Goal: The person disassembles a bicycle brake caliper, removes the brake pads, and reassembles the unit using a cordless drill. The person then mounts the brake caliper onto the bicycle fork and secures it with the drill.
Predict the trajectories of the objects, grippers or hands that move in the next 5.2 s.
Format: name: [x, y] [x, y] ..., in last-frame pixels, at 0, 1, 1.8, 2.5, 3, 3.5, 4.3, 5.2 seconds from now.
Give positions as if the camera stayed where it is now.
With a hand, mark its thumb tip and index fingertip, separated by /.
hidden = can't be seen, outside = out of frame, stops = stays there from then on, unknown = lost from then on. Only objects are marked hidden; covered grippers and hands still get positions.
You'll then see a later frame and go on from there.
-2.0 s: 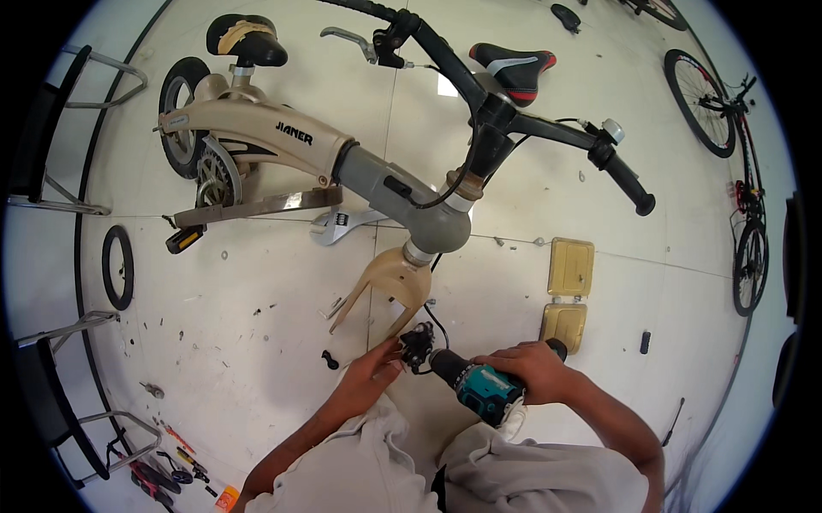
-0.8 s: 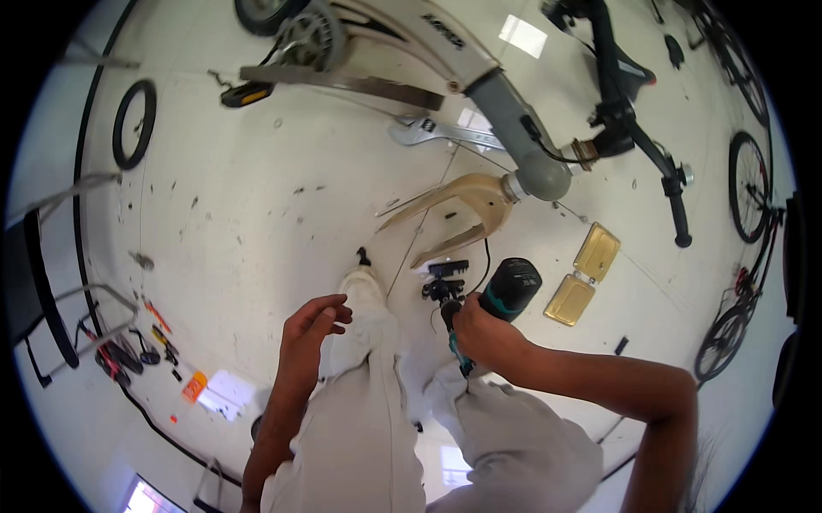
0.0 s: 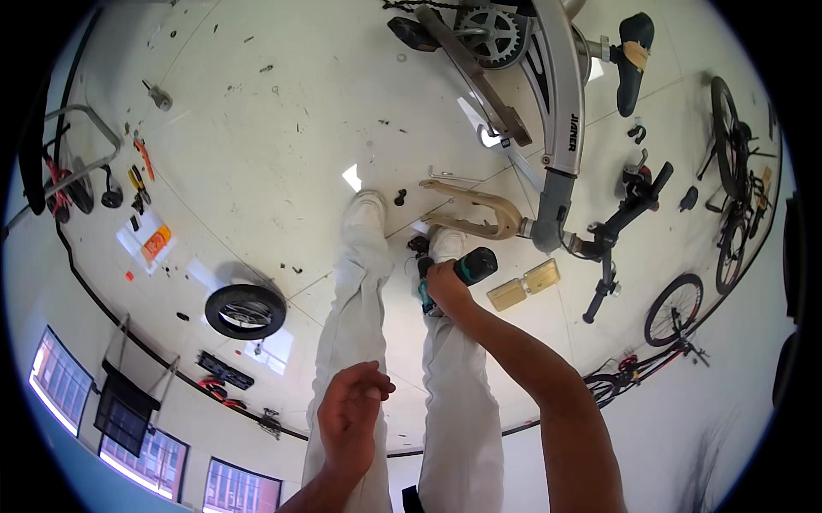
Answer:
teal and black cordless drill: [447, 276] [452, 280] [442, 286] [439, 284] [436, 290] [436, 288] [500, 358] [503, 351]
black brake caliper: [419, 245] [420, 246] [419, 243] [420, 240] [422, 235] [425, 235] [473, 272] [437, 292]
left hand: [372, 390]/[371, 367] [402, 386]/[399, 360] [414, 380]/[413, 359] [406, 380]/[408, 360] [407, 381]/[408, 360] [410, 386]/[413, 366] [485, 279]/[478, 262] [433, 283]/[436, 281]
right hand: [443, 286]/[444, 277] [447, 282]/[446, 273] [436, 284]/[440, 275] [435, 281]/[436, 273] [436, 287]/[436, 268] [433, 278]/[435, 267] [504, 353]/[497, 327] [496, 355]/[521, 340]

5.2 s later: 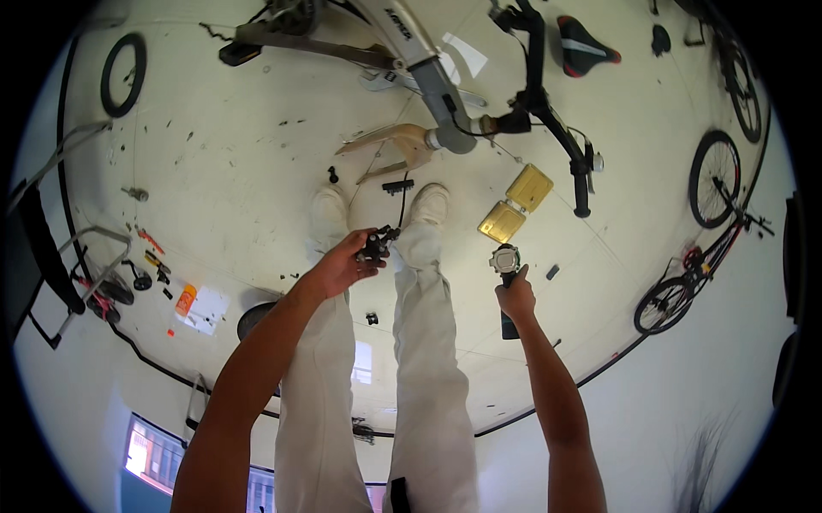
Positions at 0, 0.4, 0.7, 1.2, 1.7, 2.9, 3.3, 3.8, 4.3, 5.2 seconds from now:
teal and black cordless drill: [507, 282] [492, 258] stops
black brake caliper: [376, 244] [405, 255] [427, 252] [461, 225] [459, 222] [458, 227] [458, 226] [460, 215] [473, 220] [493, 220]
beige JIANER bicycle with bare fork: [434, 83] [434, 83] [434, 83] [419, 75] [419, 69] [420, 67] [418, 68] [433, 82] [433, 82] [454, 57]
left hand: [363, 237]/[376, 235] [409, 256]/[412, 251] [434, 252]/[436, 249] [461, 204]/[467, 213] [452, 184]/[469, 208] [453, 185]/[471, 214] [451, 183]/[470, 213] [458, 222]/[479, 192] [401, 227]/[410, 222] [396, 134]/[397, 132]
right hand: [503, 290]/[528, 264] [481, 273]/[509, 264] [492, 269]/[521, 261] [573, 164]/[579, 165] [588, 156]/[576, 159] [594, 168]/[587, 167] [587, 187]/[587, 167] [478, 231]/[461, 214] [475, 234]/[487, 208] [481, 220]/[502, 215]

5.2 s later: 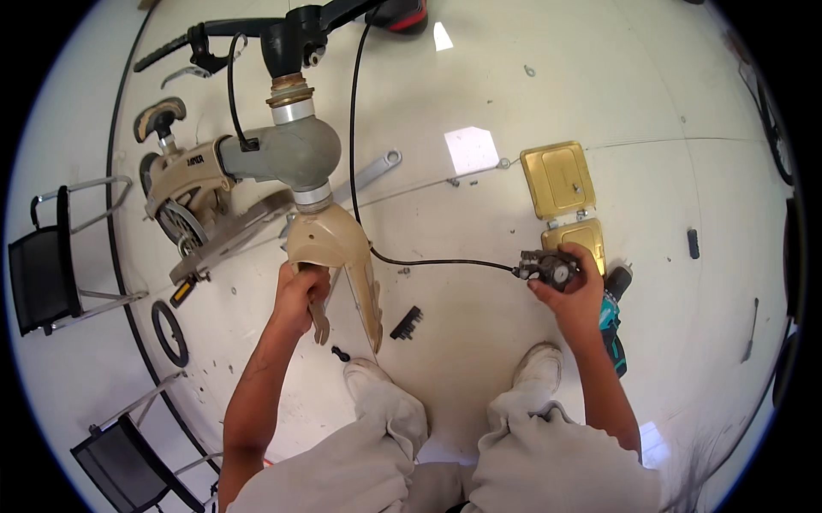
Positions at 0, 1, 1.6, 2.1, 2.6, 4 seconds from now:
black brake caliper: [548, 268] [455, 260] [419, 336] [418, 317] [380, 327] [442, 237]
beige JIANER bicycle with bare fork: [247, 156] [254, 52] [275, 84] [260, 121] [253, 116] [284, 135]
left hand: [320, 273]/[319, 270] [295, 119]/[315, 141] [345, 181]/[363, 189] [338, 186]/[364, 200] [336, 168]/[362, 184] [395, 213]/[409, 217]
right hand: [531, 285]/[556, 251] [444, 278]/[437, 243] [427, 350]/[411, 322] [428, 321]/[419, 311] [381, 329]/[377, 320] [462, 249]/[435, 227]

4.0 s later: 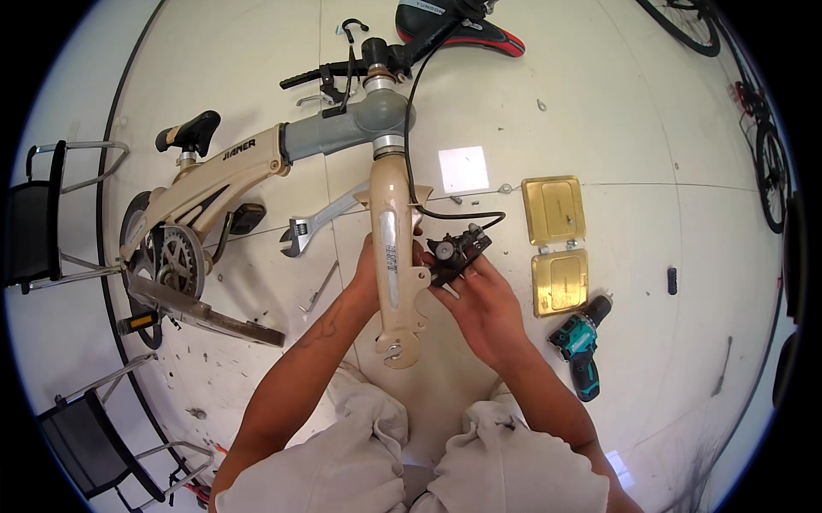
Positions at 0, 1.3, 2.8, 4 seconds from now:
black brake caliper: [456, 254] [454, 293] [467, 297] [469, 310]
beige JIANER bicycle with bare fork: [315, 135] [299, 126] [322, 133] [322, 132]
left hand: [405, 226]/[417, 232] [374, 204]/[395, 218] [409, 221]/[425, 230] [412, 223]/[428, 232]
right hand: [473, 267]/[450, 245] [440, 319]/[464, 279] [493, 280]/[457, 256] [486, 302]/[482, 284]

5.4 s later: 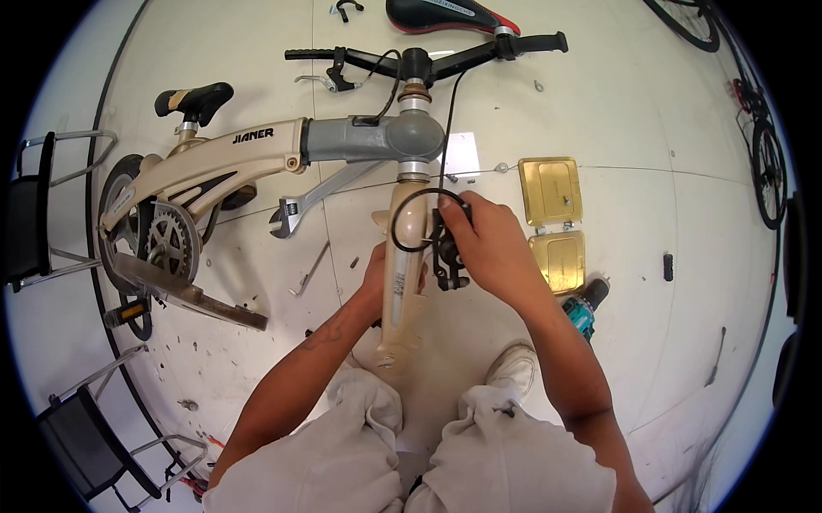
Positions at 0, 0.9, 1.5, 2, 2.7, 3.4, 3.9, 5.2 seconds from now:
black brake caliper: [448, 254] [444, 315] [441, 320] [440, 320] [441, 317] stops
left hand: [413, 242]/[423, 248] [416, 240]/[425, 246] [421, 238]/[429, 238] [423, 241]/[431, 235] [422, 239]/[433, 232] [415, 240]/[427, 244] [404, 318]/[412, 302] [425, 308]/[425, 283]
right hand: [445, 201]/[459, 226] [451, 273]/[460, 280] [445, 274]/[455, 290] [441, 268]/[453, 287] [441, 269]/[454, 285] [425, 301]/[428, 270] [427, 299]/[435, 278] [438, 277]/[439, 268]

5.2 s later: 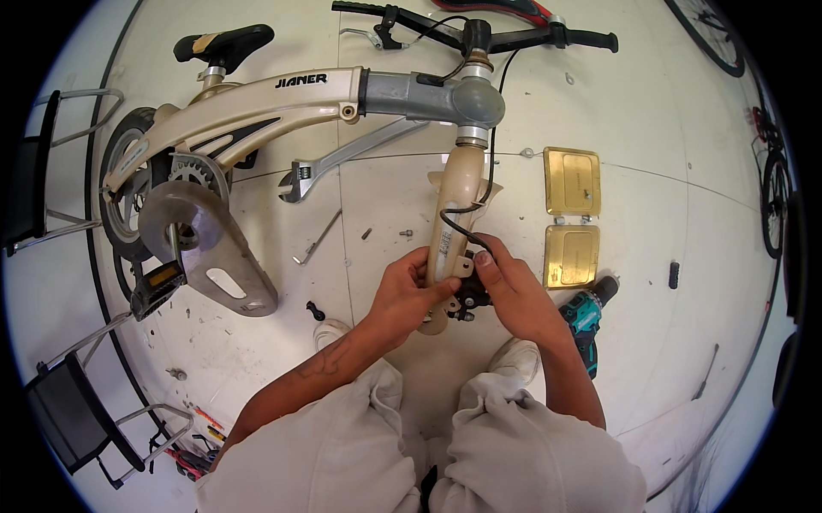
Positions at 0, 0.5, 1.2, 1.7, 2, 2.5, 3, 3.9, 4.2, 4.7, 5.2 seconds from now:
black brake caliper: [470, 290] [455, 300] [465, 335] [472, 305] [477, 305] [482, 296] [482, 286] [500, 300] [547, 310] stops
beige JIANER bicycle with bare fork: [394, 95] [407, 97] [403, 102] [407, 107] [404, 111] [406, 112] [405, 113] [406, 104] [407, 108] [382, 103] [381, 116]
small metal bolt: hidden hidden [509, 179] [479, 305] [473, 303] [470, 289] [470, 282] hidden hidden hidden hidden
left hand: [459, 284]/[459, 259] [441, 296]/[441, 265] [442, 295]/[436, 270] [453, 293]/[448, 276] [460, 294]/[449, 276] [456, 289]/[452, 276] [455, 286]/[452, 276] [450, 292]/[447, 273] [446, 292]/[440, 277] [393, 269]/[391, 254] [395, 284]/[389, 268]
right hand: [480, 255]/[475, 247] [493, 268]/[466, 253] [509, 188]/[510, 181] [484, 311]/[488, 296] [473, 315]/[478, 301] [474, 301]/[483, 294] [471, 295]/[483, 295] [477, 323]/[492, 284] [513, 215]/[516, 199] [525, 216]/[525, 207] [434, 246]/[429, 239]

